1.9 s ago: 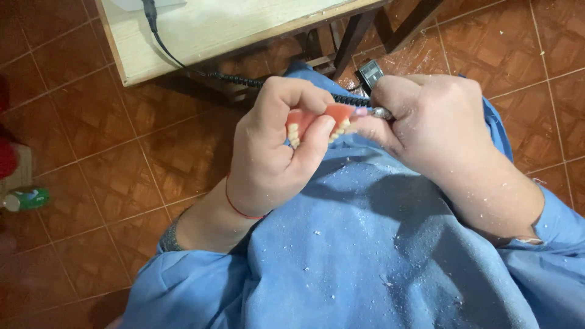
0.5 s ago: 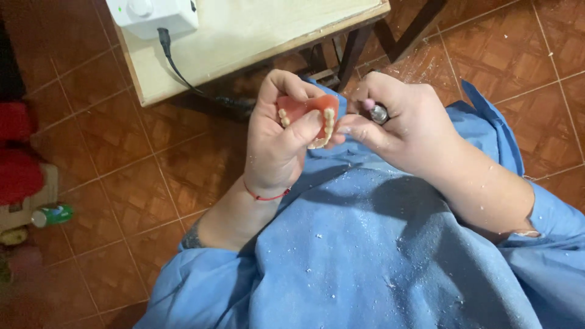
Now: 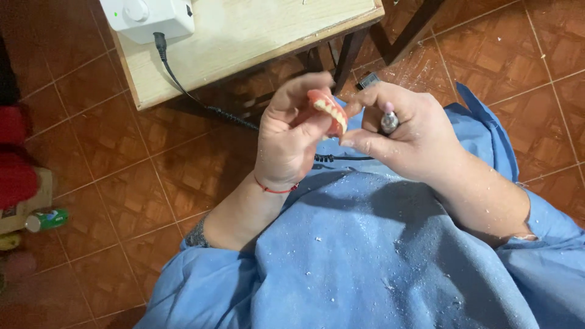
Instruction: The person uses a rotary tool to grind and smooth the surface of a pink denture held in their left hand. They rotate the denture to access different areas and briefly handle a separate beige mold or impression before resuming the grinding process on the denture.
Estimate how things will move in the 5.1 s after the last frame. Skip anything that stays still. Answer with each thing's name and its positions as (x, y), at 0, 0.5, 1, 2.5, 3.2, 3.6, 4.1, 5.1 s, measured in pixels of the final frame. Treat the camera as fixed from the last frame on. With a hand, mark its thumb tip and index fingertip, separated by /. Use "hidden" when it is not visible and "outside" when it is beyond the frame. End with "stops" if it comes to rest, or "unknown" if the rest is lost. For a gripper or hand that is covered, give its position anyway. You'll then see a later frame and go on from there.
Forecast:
pink denture: (329, 111) (353, 127) (337, 136) (331, 134) (322, 131) (322, 132) (324, 130) (322, 127)
corded rotary tool handpiece: (389, 123) (406, 142) (397, 133) (378, 124) (378, 121) (375, 126) stops
left hand: (326, 115)/(321, 87) (347, 160)/(349, 88) (353, 163)/(348, 95) (337, 145)/(341, 92) (337, 149)/(337, 94) (341, 156)/(335, 92) (341, 154)/(332, 94) (343, 155)/(329, 92)
right hand: (344, 144)/(354, 117) (365, 157)/(369, 143) (362, 153)/(377, 130) (350, 138)/(394, 122) (348, 138)/(390, 119) stops

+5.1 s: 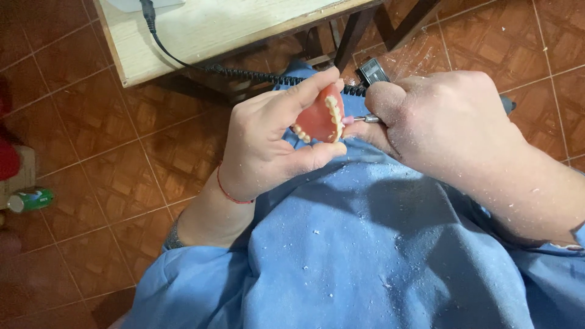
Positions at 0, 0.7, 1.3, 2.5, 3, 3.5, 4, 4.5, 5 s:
pink denture: (321, 117) (321, 115) (325, 117) (327, 120) (332, 121) (331, 117) (329, 118) stops
left hand: (343, 148)/(330, 79) (343, 152)/(322, 76) (337, 160)/(323, 78) (329, 155)/(330, 79) (333, 149)/(336, 84) (335, 143)/(337, 83) stops
right hand: (346, 133)/(395, 113) (349, 133)/(399, 116) (351, 138)/(397, 112) (343, 138)/(377, 105) (351, 139)/(387, 110) (355, 135)/(398, 118) stops

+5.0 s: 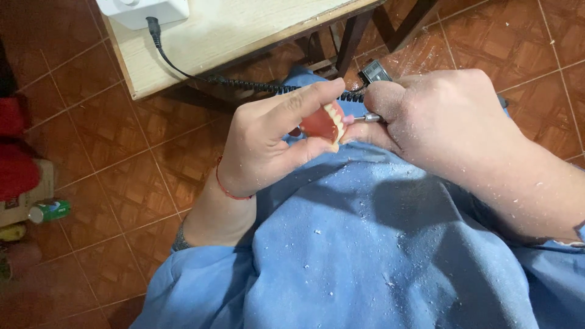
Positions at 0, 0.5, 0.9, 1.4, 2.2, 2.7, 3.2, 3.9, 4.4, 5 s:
pink denture: (324, 122) (326, 114) (322, 113) (321, 111) (330, 121) (331, 106) (355, 113) (332, 115) stops
corded rotary tool handpiece: (378, 118) (381, 121) (377, 119) (375, 118) (375, 132) (390, 130) (415, 120) (389, 118) (384, 120) (385, 124)
left hand: (334, 141)/(334, 83) (333, 137)/(324, 86) (333, 134)/(320, 84) (337, 131)/(322, 82) (334, 144)/(334, 92) (336, 126)/(342, 80) (365, 168)/(350, 78) (353, 145)/(330, 79) stops
right hand: (350, 134)/(394, 113) (347, 135)/(394, 117) (345, 137)/(397, 119) (343, 133)/(393, 117) (343, 142)/(390, 119) (344, 158)/(369, 121) (371, 139)/(375, 135) (358, 138)/(388, 114) (356, 138)/(381, 115) (358, 138)/(379, 118)

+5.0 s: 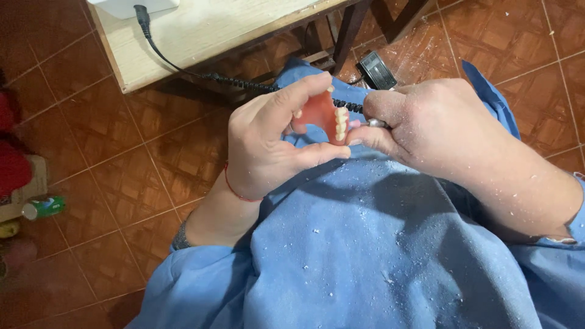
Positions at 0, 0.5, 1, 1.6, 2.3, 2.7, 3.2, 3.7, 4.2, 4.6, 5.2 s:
pink denture: (324, 115) (325, 115) (319, 113) (318, 113) (324, 119) (323, 114) (340, 109) (337, 109) (334, 111) (326, 103) (213, 38)
corded rotary tool handpiece: (380, 123) (379, 120) (377, 124) (376, 126) (398, 110) (389, 104) (391, 104) (386, 119) (377, 116) (359, 107) (363, 71)
left hand: (348, 146)/(327, 80) (350, 146)/(326, 78) (348, 146)/(317, 77) (349, 148)/(317, 75) (356, 140)/(322, 84) (354, 139)/(321, 82) (354, 139)/(335, 71) (341, 118)/(342, 79) (305, 78)/(307, 74) (314, 105)/(322, 93) (204, 31)/(193, 28)
right hand: (353, 137)/(374, 117) (352, 137)/(375, 115) (348, 138)/(379, 117) (347, 138)/(376, 121) (359, 121)/(356, 117) (352, 98)/(362, 94) (356, 113)/(350, 112) (349, 130)/(347, 128) (342, 128)/(344, 134) (333, 122)/(337, 121) (344, 71)/(347, 66)

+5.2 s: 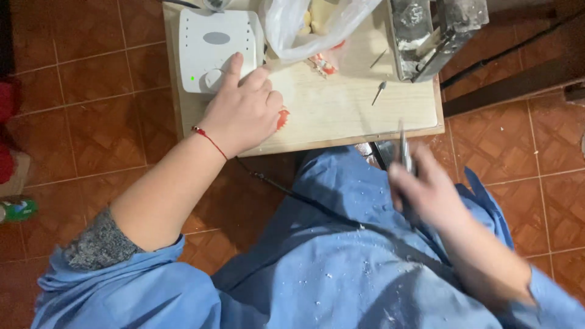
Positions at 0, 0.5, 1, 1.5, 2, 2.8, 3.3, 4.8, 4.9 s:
pink denture: (282, 118) (367, 163) (393, 206) (402, 222) (401, 220) (400, 216) stops
corded rotary tool handpiece: (408, 174) (421, 168) (439, 224) (423, 228) (424, 228) (422, 224) stops
left hand: (275, 111)/(266, 106) (363, 172)/(369, 135) (399, 250)/(390, 170) (417, 267)/(403, 191) (415, 262)/(404, 190) (410, 257)/(403, 187) stops
right hand: (391, 169)/(393, 163) (392, 172)/(389, 169) (424, 230)/(422, 209) (397, 237)/(399, 210) (398, 239)/(407, 217) (397, 236)/(418, 219) (394, 235)/(415, 214) (395, 235)/(413, 211) (393, 234)/(410, 208)

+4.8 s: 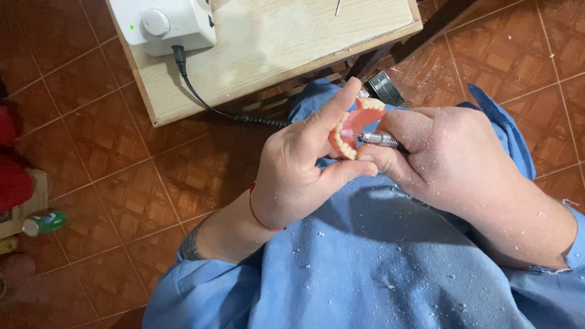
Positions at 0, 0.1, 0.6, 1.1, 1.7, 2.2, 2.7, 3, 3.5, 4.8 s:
pink denture: (355, 126) (354, 124) (352, 124) (353, 125) (353, 123) (353, 122) (353, 120) (353, 120) (309, 87) (318, 63)
corded rotary tool handpiece: (388, 141) (390, 138) (387, 137) (389, 138) (388, 135) (391, 135) (392, 132) (394, 132) (437, 105) outside
left hand: (377, 170)/(349, 90) (377, 170)/(348, 89) (374, 167)/(346, 87) (374, 167)/(348, 90) (372, 165)/(348, 84) (370, 164)/(350, 84) (371, 163)/(351, 83) (370, 164)/(349, 83) (322, 113)/(300, 48) (316, 71)/(322, 21)
right hand: (364, 155)/(381, 128) (361, 155)/(377, 126) (358, 153)/(375, 128) (362, 152)/(380, 124) (360, 150)/(385, 123) (361, 149)/(386, 122) (359, 150)/(386, 123) (359, 147)/(388, 121) (415, 111)/(425, 118) (326, 68)/(317, 45)

